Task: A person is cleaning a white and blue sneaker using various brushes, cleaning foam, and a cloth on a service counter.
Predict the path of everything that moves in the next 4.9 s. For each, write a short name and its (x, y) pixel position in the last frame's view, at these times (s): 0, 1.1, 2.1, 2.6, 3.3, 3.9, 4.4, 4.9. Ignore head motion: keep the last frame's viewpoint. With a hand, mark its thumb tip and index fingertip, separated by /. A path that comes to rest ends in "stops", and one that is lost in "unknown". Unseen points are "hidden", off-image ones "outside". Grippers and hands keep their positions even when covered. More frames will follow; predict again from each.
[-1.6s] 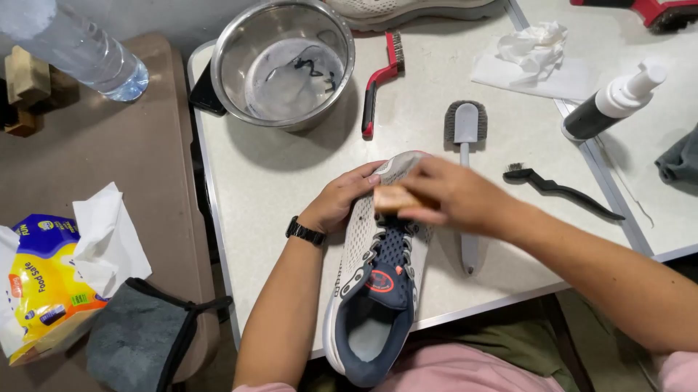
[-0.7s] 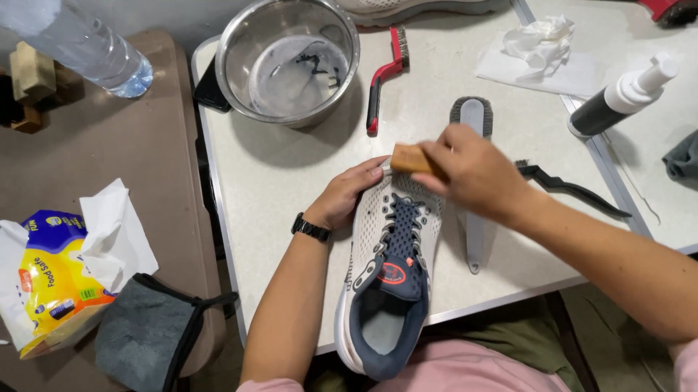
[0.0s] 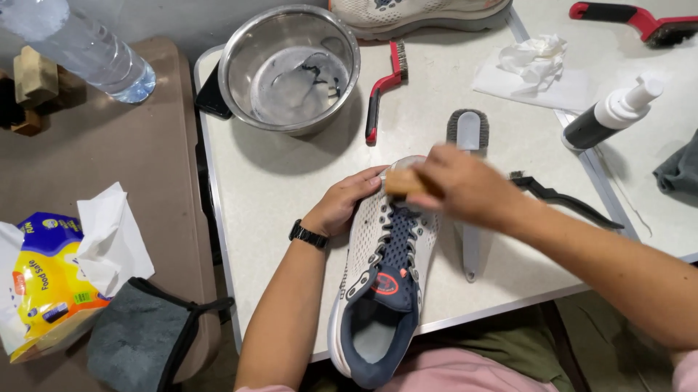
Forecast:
wooden brush with black bristles: (410, 183) (408, 205) (429, 160) (412, 204) (436, 139) (413, 153) (419, 208) (457, 148)
left hand: (375, 178)/(392, 168) (379, 176)/(398, 165) (394, 198)/(391, 156) (392, 222)/(399, 172) stops
right hand: (411, 200)/(414, 172) (405, 218)/(401, 184) (427, 174)/(432, 144) (405, 215)/(406, 182) (430, 153)/(444, 123) (407, 169)/(418, 144) (419, 224)/(422, 193) (453, 165)/(465, 133)

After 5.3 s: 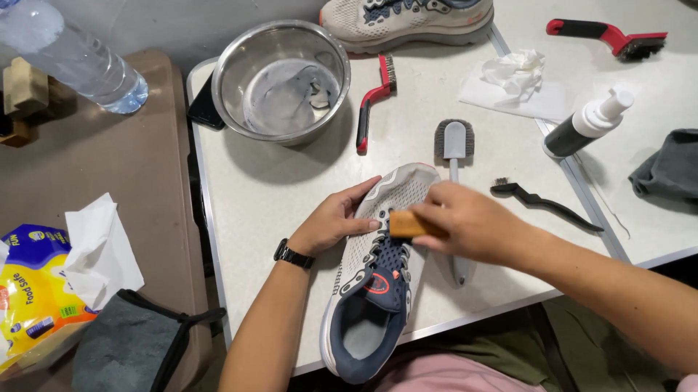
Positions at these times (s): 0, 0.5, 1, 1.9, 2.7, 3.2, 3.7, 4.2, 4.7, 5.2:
wooden brush with black bristles: (417, 225) (434, 149) (430, 173) (443, 188) (415, 270) (434, 161) (502, 178) (516, 218) stops
grey cloth with black trim and yellow lining: (129, 343) (129, 343) (129, 343) (129, 343) (129, 343) (129, 343) (129, 343) (129, 343) (145, 343) (416, 200)
left hand: (381, 228)/(383, 177) (379, 221)/(380, 172) (380, 189)/(378, 191) (380, 190)/(380, 190) (384, 194)/(383, 191) (385, 207)/(381, 192) (382, 202)/(382, 192) (379, 201)/(379, 191) (380, 204)/(379, 194) (382, 197)/(389, 185)
right hand: (416, 239)/(416, 210) (431, 162)/(438, 132) (424, 193)/(427, 164) (435, 202)/(447, 175) (410, 286)/(408, 252) (427, 173)/(440, 147) (513, 168)/(508, 156) (283, 312)/(267, 275) (153, 356)/(164, 352) (441, 226)/(405, 198)

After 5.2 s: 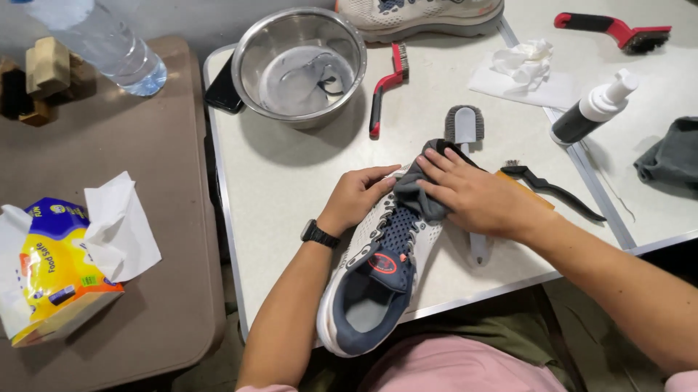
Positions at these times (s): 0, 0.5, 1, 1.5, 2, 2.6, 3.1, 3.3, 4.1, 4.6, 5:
white and blue sneaker: (382, 259) (388, 257) (385, 260) (385, 259) (387, 256) (387, 257) (385, 259) (384, 259) (386, 264) (385, 262) (396, 262)
wooden brush with black bristles: (526, 193) (526, 193) (526, 193) (526, 193) (526, 193) (526, 193) (526, 193) (526, 193) (522, 198) (507, 215) (506, 213)
grey cloth with black trim and yellow lining: (428, 183) (430, 240) (454, 183) (453, 232) (436, 216) (459, 136) (441, 228) (426, 234) (321, 162) stops
left hand: (395, 178)/(402, 167) (397, 179)/(401, 165) (398, 180)/(403, 166) (399, 179)/(404, 167) (399, 179)/(403, 165) (397, 181)/(401, 166) (399, 180)/(403, 167) (398, 182)/(401, 169) (412, 205)/(403, 177) (407, 198)/(403, 176) (458, 245)/(390, 173)
right hand: (451, 208)/(418, 179) (450, 270)/(427, 241) (472, 213)/(454, 166) (455, 260)/(434, 231) (448, 237)/(425, 207) (490, 157)/(469, 117) (472, 253)/(436, 236) (468, 243)/(428, 226) (539, 202)/(540, 191) (509, 223)/(521, 205) (510, 224)/(520, 211)

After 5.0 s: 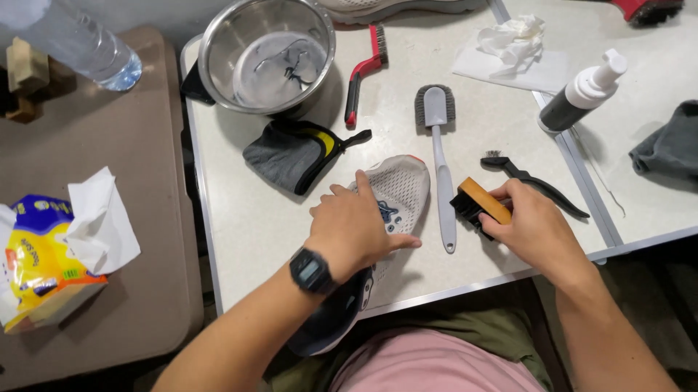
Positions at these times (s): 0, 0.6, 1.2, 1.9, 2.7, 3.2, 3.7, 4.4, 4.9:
white and blue sneaker: (360, 259) (354, 255) (354, 259) (350, 260) (358, 257) (360, 262) (364, 256) (348, 267) (356, 259)
wooden brush with black bristles: (481, 206) (409, 208) (428, 169) (392, 201) (349, 86) (250, 66) (266, 30) (378, 185) (385, 183)
left hand: (423, 242)/(357, 167) (389, 246)/(359, 179) (390, 246)/(357, 181) (392, 246)/(355, 179) (395, 244)/(352, 180) (400, 253)/(369, 207) (401, 251)/(361, 187) (396, 244)/(353, 193) (394, 246)/(345, 181)
right hand: (484, 218)/(495, 204) (407, 215)/(398, 193) (425, 180)/(426, 148) (396, 211)/(383, 186) (350, 98)/(345, 53) (271, 73)/(267, 69) (292, 37)/(263, 20) (383, 201)/(369, 171) (389, 194)/(374, 170)

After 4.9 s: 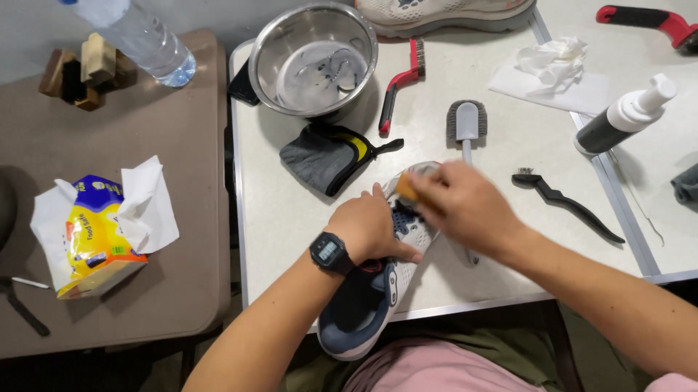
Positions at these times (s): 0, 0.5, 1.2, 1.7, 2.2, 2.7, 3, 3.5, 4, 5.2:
white and blue sneaker: (382, 264) (385, 261) (380, 263) (390, 264) (388, 263) (380, 247) (370, 249) (369, 247) (373, 244) (367, 216)
wooden brush with black bristles: (418, 192) (444, 161) (432, 227) (441, 220) (422, 217) (463, 226) (468, 229) (442, 238) (446, 210) (429, 182)
left hand: (420, 255)/(375, 187) (424, 253)/(372, 198) (418, 254)/(373, 199) (427, 260)/(382, 189) (425, 262)/(380, 194) (404, 282)/(417, 191) (423, 267)/(423, 243) (407, 282)/(401, 223) (402, 247)/(403, 227) (380, 217)/(388, 187)
right hand: (418, 203)/(406, 179) (442, 174)/(439, 151) (426, 242)/(420, 208) (430, 233)/(431, 203) (419, 231)/(409, 217) (464, 237)/(440, 204) (459, 250)/(437, 212) (438, 284)/(419, 201) (429, 249)/(437, 179) (412, 214)/(411, 154)

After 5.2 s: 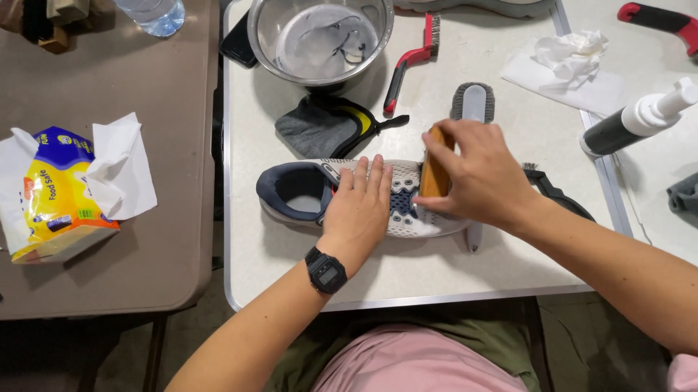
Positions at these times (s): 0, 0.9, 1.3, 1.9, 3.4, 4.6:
wooden brush with black bristles: (436, 168) (422, 202) (435, 158) (426, 188) (442, 164) (468, 154)
right hand: (415, 199)/(422, 136) (408, 242)/(396, 175) (413, 193)/(421, 129) (408, 224)/(405, 163) (420, 199)/(430, 132) (462, 202)/(449, 134)

